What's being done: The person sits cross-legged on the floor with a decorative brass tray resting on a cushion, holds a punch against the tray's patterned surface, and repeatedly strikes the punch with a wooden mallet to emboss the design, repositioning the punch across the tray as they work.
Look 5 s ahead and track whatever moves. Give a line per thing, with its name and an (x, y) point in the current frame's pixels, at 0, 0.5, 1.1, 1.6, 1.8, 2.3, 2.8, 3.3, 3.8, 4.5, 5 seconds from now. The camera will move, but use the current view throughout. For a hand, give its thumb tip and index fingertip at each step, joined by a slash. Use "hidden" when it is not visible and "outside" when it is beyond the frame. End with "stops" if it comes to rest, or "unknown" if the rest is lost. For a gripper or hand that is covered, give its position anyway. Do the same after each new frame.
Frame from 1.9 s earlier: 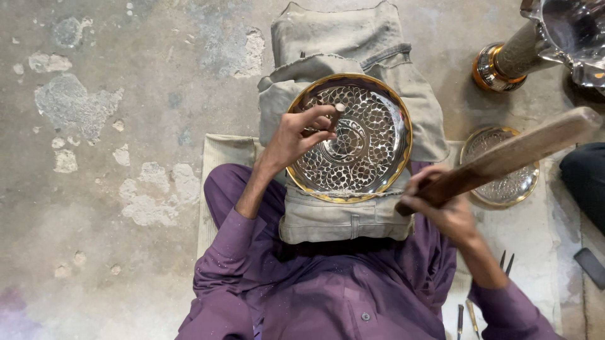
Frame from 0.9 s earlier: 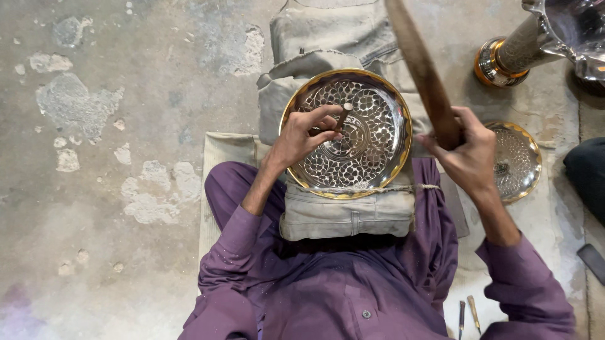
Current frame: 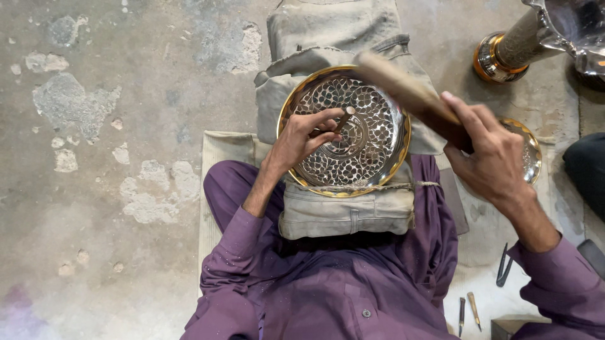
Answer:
wooden mallet stick: (423, 104) (429, 101) (424, 119) (426, 120) (426, 127) (426, 129) (426, 130) (426, 132) (429, 134) (455, 110) (424, 124)
right hand: (452, 144)/(453, 99) (449, 143)/(452, 95) (447, 135)/(441, 105) (451, 136)/(445, 106) (448, 142)/(437, 110) (448, 145)/(436, 111) (451, 145)/(435, 114) (451, 145)/(435, 116) (449, 143)/(436, 115) (443, 146)/(459, 111) (441, 157)/(445, 114)

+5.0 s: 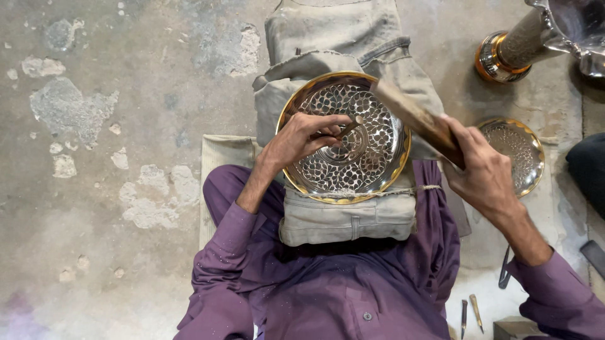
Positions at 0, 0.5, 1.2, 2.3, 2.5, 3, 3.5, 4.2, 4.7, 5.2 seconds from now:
wooden mallet stick: (425, 126) (462, 112) (423, 129) (422, 131) (452, 115) (462, 116) (431, 126) (419, 137) (456, 116) (469, 110)
right hand: (443, 159)/(447, 116) (442, 151)/(456, 133) (443, 158)/(450, 136) (453, 157)/(452, 134) (446, 154)/(456, 130) (443, 156)/(454, 141) (455, 158)/(457, 128) (451, 155)/(448, 142) (451, 156)/(462, 132) (449, 152)/(461, 134)

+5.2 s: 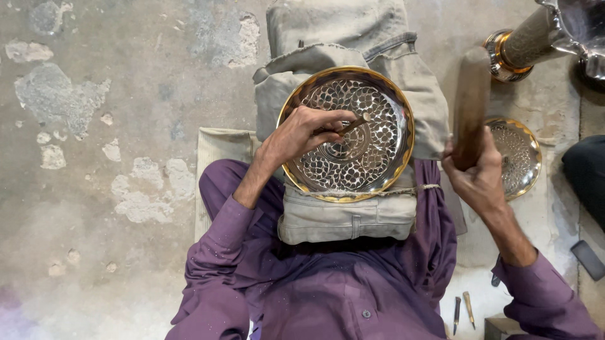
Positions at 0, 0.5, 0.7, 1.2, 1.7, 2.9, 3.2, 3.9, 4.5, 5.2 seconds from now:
wooden mallet stick: (471, 110) (442, 123) (426, 131) (421, 135) (430, 131) (434, 134) (423, 146) (516, 170) (402, 66) (444, 105)
small metal punch: (354, 125) (354, 125) (353, 126) (353, 125) (355, 124) (354, 127) (353, 127) (320, 95) (274, 112) (332, 92)
left hand: (341, 141)/(357, 116) (340, 141)/(357, 114) (341, 140)/(358, 113) (340, 141)/(357, 114) (340, 139)/(357, 116) (339, 140)/(356, 116) (340, 141)/(357, 117) (327, 115)/(317, 83) (290, 114)/(272, 98) (335, 110)/(336, 82)
right hand: (449, 151)/(462, 133) (454, 150)/(466, 128) (459, 148)/(457, 132) (457, 155)/(452, 136) (452, 157)/(451, 136) (455, 158)/(460, 138) (456, 168)/(453, 146) (416, 190)/(434, 179) (400, 124)/(414, 106) (425, 165)/(445, 143)

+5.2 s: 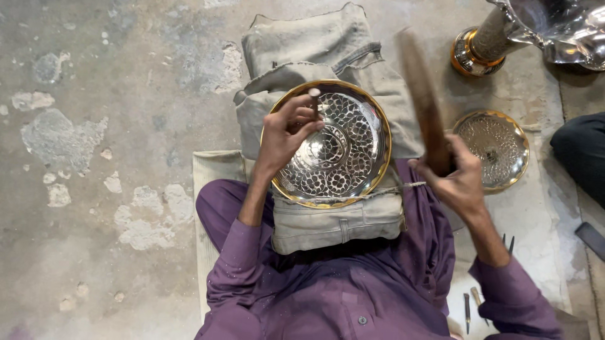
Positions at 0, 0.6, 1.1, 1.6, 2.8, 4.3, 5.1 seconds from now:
wooden mallet stick: (423, 104) (432, 88) (413, 97) (427, 100) (426, 86) (428, 88) (432, 77)
small metal punch: (315, 105) (340, 109) stops
left hand: (320, 121)/(316, 95) (337, 128)/(340, 102) (337, 127)/(338, 99) (336, 127)/(339, 101) (334, 128)/(337, 101) stops
right hand: (413, 164)/(430, 141) (434, 140)/(458, 98) (443, 126)/(432, 86) (447, 117)/(431, 81) (448, 117)/(446, 73) (452, 111)/(448, 78) (446, 113)/(448, 76)

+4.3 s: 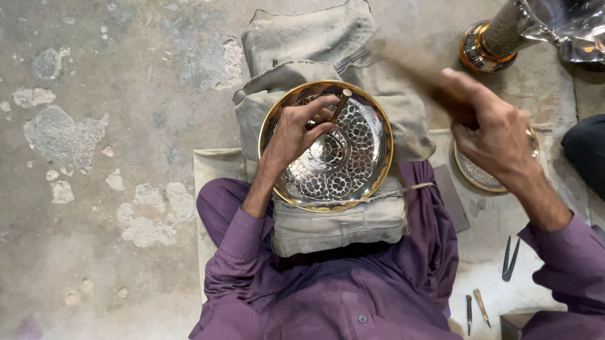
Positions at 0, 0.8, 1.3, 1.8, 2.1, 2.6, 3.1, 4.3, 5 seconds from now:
wooden mallet stick: (435, 85) (439, 75) (432, 89) (438, 103) (438, 95) (440, 107) (436, 83) (420, 110) (428, 109)
right hand: (460, 110)/(456, 75) (452, 112)/(456, 74) (457, 116)/(449, 76) (455, 107)/(438, 81) (458, 103)/(442, 73) (461, 116)/(439, 85) (459, 110)/(457, 68) (452, 131)/(439, 92) (445, 138)/(448, 95)

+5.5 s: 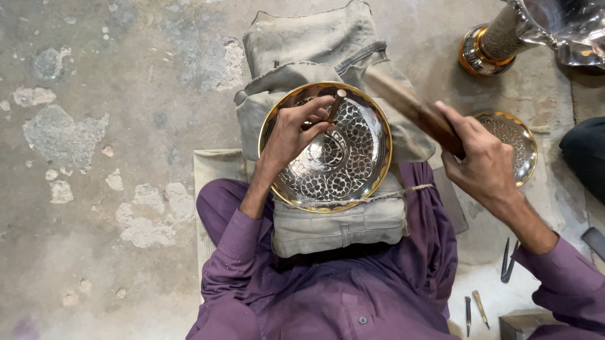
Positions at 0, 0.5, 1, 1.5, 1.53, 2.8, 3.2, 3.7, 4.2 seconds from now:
wooden mallet stick: (423, 113) (419, 87) (416, 84) (416, 93) (423, 88) (432, 116) (428, 99) (428, 77) (418, 60)
small metal punch: (336, 106) (335, 104) (338, 102) (338, 105) (338, 105) (341, 111) (314, 100) (312, 101) (311, 104)
left hand: (332, 126)/(334, 97) (332, 124)/(335, 96) (334, 124)/(337, 97) (332, 125)/(337, 98) (332, 125)/(336, 98) (334, 125)/(341, 100) (324, 115)/(314, 93) (325, 116)/(311, 94) (321, 118)/(307, 97)
right hand: (446, 148)/(442, 102) (447, 120)/(446, 73) (450, 111)/(440, 68) (449, 120)/(442, 79) (448, 119)/(443, 76) (454, 142)/(434, 97) (447, 122)/(435, 82) (439, 82)/(410, 63) (424, 60)/(386, 45)

